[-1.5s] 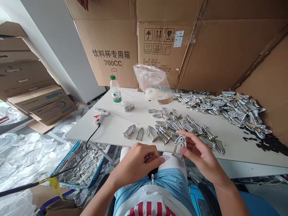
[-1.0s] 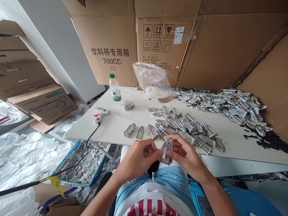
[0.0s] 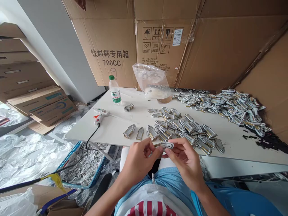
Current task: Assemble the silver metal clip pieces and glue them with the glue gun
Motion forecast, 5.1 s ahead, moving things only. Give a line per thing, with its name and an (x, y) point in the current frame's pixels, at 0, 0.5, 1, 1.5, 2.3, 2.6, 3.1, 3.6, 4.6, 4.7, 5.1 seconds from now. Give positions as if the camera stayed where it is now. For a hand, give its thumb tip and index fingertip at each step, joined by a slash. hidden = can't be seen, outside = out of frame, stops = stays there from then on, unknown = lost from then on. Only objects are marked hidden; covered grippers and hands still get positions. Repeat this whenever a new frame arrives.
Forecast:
silver metal clip: (164, 145) (160, 149) (158, 148) (139, 132) (142, 130) hidden hidden hidden (142, 132) stops
silver metal clip: hidden hidden hidden hidden hidden hidden hidden (251, 120) (182, 153) (182, 156) (193, 179)
left hand: (163, 146)/(152, 156) (165, 149)/(157, 149) (160, 152)/(154, 148) (140, 134)/(134, 136) (142, 134)/(136, 136) (144, 128)/(146, 128) (142, 125)/(146, 125) (158, 140)/(160, 144) (175, 158)/(178, 159) (174, 159)/(178, 161) (178, 170)/(181, 171)
right hand: (167, 148)/(168, 143) (167, 146)/(167, 142) (165, 144)/(166, 140) (183, 135)/(181, 138) (192, 132)/(191, 134) (219, 116)/(221, 117) (226, 110)/(231, 114) (247, 117)/(251, 119) (175, 142)/(174, 170) (174, 143)/(176, 172) (179, 147)/(175, 174)

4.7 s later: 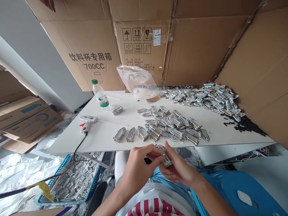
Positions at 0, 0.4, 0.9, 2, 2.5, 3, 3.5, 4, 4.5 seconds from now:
silver metal clip: (164, 155) (166, 162) (162, 162) (152, 153) (157, 153) (157, 148) (134, 119) (134, 122) (134, 122)
left hand: (162, 158)/(166, 159) (166, 168)/(169, 168) (161, 165)/(165, 168) (157, 154)/(148, 153) (159, 158)/(164, 156) (160, 150)/(162, 153) (134, 121)/(135, 120) (107, 115)/(102, 115) (88, 125)/(83, 128)
right hand: (162, 141)/(166, 170) (166, 145)/(165, 172) (161, 146)/(160, 175) (157, 153)/(155, 159) (161, 145)/(158, 148) (165, 142)/(161, 142) (165, 141)/(164, 148) (167, 142)/(167, 149) (162, 147)/(161, 154)

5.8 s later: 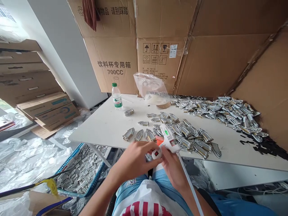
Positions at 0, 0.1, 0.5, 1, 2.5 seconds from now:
white hot glue gun: (166, 140) (165, 141) (158, 144) (156, 148) (146, 156)
stack of silver metal clips: (129, 112) (129, 112) (129, 112) (129, 112) (116, 122)
left hand: (161, 155)/(159, 153) (150, 142)/(149, 144) (129, 132)/(124, 133) (131, 133)/(127, 135) (119, 123)/(120, 123)
right hand: (163, 145)/(157, 137) (162, 145)/(156, 138) (154, 150)/(150, 147) (152, 153)/(147, 153) (150, 157)/(149, 156)

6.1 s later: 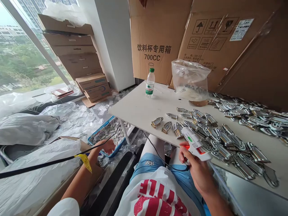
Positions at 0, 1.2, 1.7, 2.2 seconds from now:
silver metal clip: (157, 122) (157, 122) (157, 120) (170, 115)
left hand: (124, 141)/(122, 141) (161, 120)/(155, 121) (160, 118)/(155, 119) (178, 118)/(171, 117)

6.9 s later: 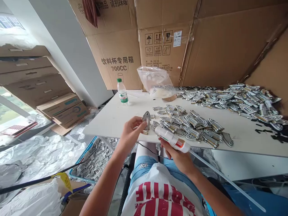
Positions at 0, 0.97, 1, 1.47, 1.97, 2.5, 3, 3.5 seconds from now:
silver metal clip: (146, 121) (142, 122) (142, 123) (147, 123) (148, 128) (150, 131) stops
left hand: (149, 122)/(147, 124) (148, 122)/(145, 120) (148, 122)/(144, 120) (149, 123)/(147, 121) (150, 125)/(146, 125) (153, 128)/(147, 128) stops
right hand: (161, 140)/(160, 145) (164, 138)/(163, 144) (164, 138)/(163, 145) (161, 140)/(169, 151) (161, 140)/(165, 149) (161, 140)/(164, 149) unknown

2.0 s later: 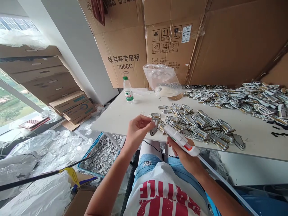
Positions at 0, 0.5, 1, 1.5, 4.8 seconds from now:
white hot glue gun: (180, 140) (179, 140) (180, 140) (181, 140) (192, 130)

